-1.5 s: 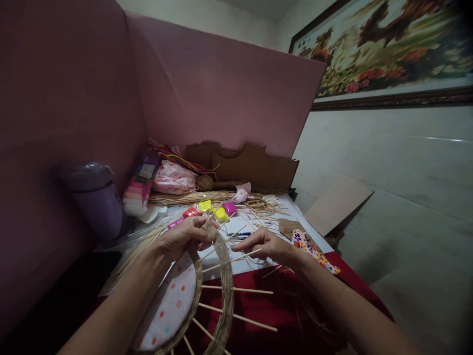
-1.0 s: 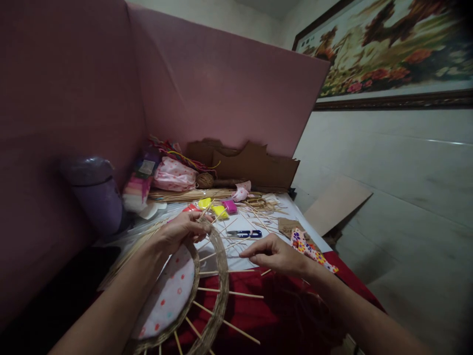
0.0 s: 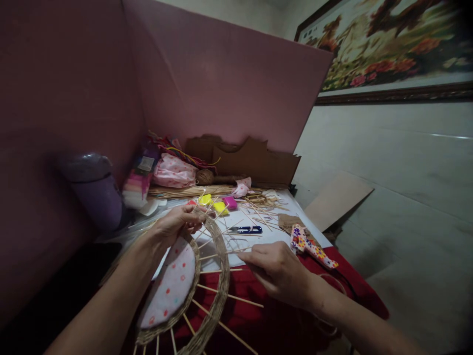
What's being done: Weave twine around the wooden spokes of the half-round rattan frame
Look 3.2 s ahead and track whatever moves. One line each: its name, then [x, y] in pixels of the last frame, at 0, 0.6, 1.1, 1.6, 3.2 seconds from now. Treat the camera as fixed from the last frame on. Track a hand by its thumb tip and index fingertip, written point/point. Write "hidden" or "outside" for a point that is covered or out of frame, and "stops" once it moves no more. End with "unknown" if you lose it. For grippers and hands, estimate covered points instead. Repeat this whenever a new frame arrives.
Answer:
strand of jute twine: [235, 253] [234, 267] [233, 264] [234, 260] [243, 267]
left hand: [207, 221]/[207, 216] [203, 219]/[204, 214] [202, 217]/[202, 211] [202, 216]/[201, 210] [200, 216]/[200, 207]
right hand: [252, 266]/[239, 263] [254, 268]/[236, 271] [247, 270]/[233, 270] [247, 270]/[235, 264] [259, 285]/[243, 279]

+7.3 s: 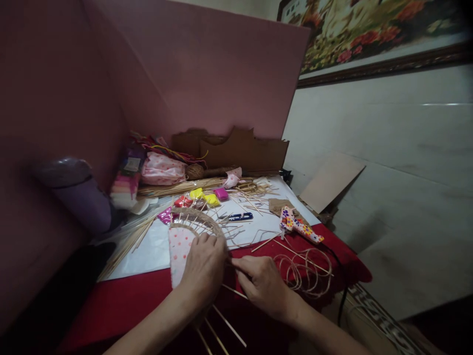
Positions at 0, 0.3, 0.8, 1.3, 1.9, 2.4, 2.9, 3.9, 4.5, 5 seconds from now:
half-round rattan frame with spokes and dotted fabric: [194, 237] [192, 236] [191, 238] [194, 234] [194, 235] [196, 233] [199, 231] [198, 229] [198, 235] [202, 241]
strand of jute twine: [231, 259] [231, 256] [233, 257] [235, 255] [235, 263] [231, 267] [236, 260] [251, 270] [237, 281] [241, 287]
left hand: [222, 251]/[225, 251] [216, 249]/[223, 244] [220, 248]/[228, 240] [220, 246]/[233, 241] [217, 241]/[225, 229] [220, 238]/[225, 229] [226, 250]/[228, 228] [230, 242]/[233, 234] [225, 271]/[235, 254] [227, 284]/[236, 264]
right hand: [239, 270]/[228, 269] [240, 266]/[227, 262] [243, 267]/[231, 263] [245, 268]/[233, 263] [247, 271]/[238, 271] [240, 277]/[232, 275] [242, 267]/[235, 266] [265, 289]/[254, 291] [249, 295]/[244, 306] [252, 302]/[245, 313]

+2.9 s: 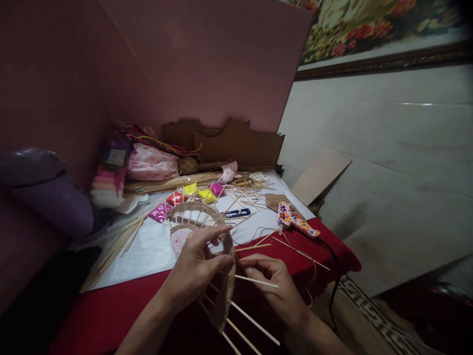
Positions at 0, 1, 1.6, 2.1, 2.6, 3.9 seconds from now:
half-round rattan frame with spokes and dotted fabric: [197, 232] [195, 229] [196, 235] [200, 241] [191, 254] [189, 251]
strand of jute twine: [238, 260] [255, 271] [240, 282] [244, 288] [244, 292] [245, 294]
left hand: [227, 251]/[229, 227] [230, 242]/[233, 232] [226, 271]/[236, 254] [228, 285]/[237, 264] [238, 292]/[237, 261] [220, 268]/[229, 260]
right hand: [245, 268]/[237, 267] [271, 290]/[259, 293] [252, 296]/[247, 308] [257, 304]/[250, 316] [260, 309]/[253, 318] [259, 308]/[248, 310]

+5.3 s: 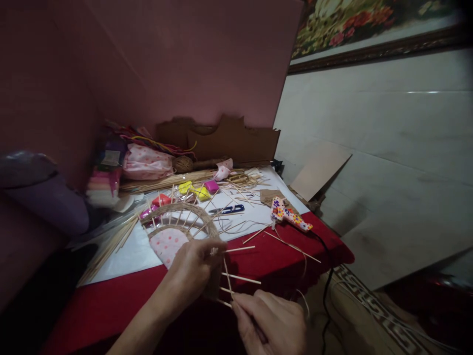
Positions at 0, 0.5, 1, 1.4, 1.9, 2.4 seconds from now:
strand of jute twine: [229, 283] [231, 286] [243, 279] [243, 276] [234, 280] [234, 278]
left hand: [222, 252]/[227, 246] [226, 248]/[230, 244] [227, 252]/[227, 241] [227, 251]/[225, 238] [229, 254]/[225, 231] [228, 254]/[219, 231]
right hand: [240, 304]/[233, 303] [242, 309]/[233, 304] [260, 299]/[252, 294] [258, 281]/[261, 300] [239, 293]/[245, 306] [240, 296]/[247, 309]

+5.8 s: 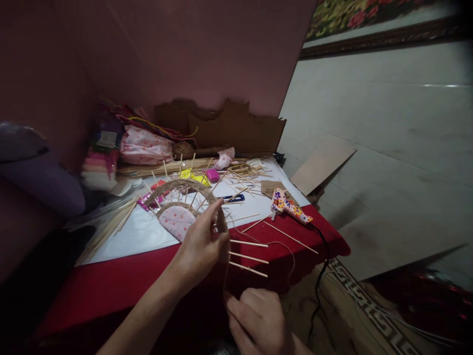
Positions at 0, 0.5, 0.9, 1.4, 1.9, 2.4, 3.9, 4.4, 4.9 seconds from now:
half-round rattan frame with spokes and dotted fabric: hidden [191, 214] [194, 219] stops
strand of jute twine: [225, 286] [231, 276] [241, 256] [243, 251] [244, 247] [259, 257] [243, 233] [254, 249] [262, 266]
right hand: [236, 310]/[223, 304] [243, 285]/[230, 286] [252, 257]/[245, 253] [253, 249]/[247, 246] [251, 245]/[247, 246] [276, 255]/[274, 254] [253, 224]/[249, 226] [274, 245]/[272, 244] [284, 269]/[281, 270]

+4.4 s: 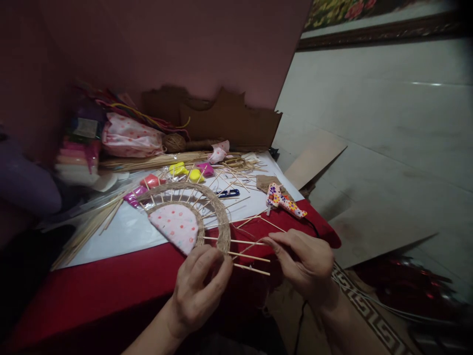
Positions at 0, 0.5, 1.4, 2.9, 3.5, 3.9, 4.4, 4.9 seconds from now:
half-round rattan frame with spokes and dotted fabric: [191, 217] [189, 216] [188, 220] [185, 221] [184, 221] stops
strand of jute twine: [250, 247] [257, 263] [230, 224] [247, 248] [245, 251] [236, 245] [229, 240] [240, 245]
left hand: [218, 267]/[232, 263] [218, 266]/[232, 260] [220, 276]/[233, 264] [217, 272]/[232, 261] [216, 273]/[232, 261] [214, 279]/[231, 268] [219, 281]/[233, 272] [218, 278]/[232, 268]
right hand: [270, 242]/[269, 241] [280, 266]/[278, 267] [232, 220]/[235, 227] [265, 245]/[263, 247] [259, 250]/[260, 257] [246, 237]/[248, 245] [236, 229]/[237, 238] [254, 237]/[255, 242]

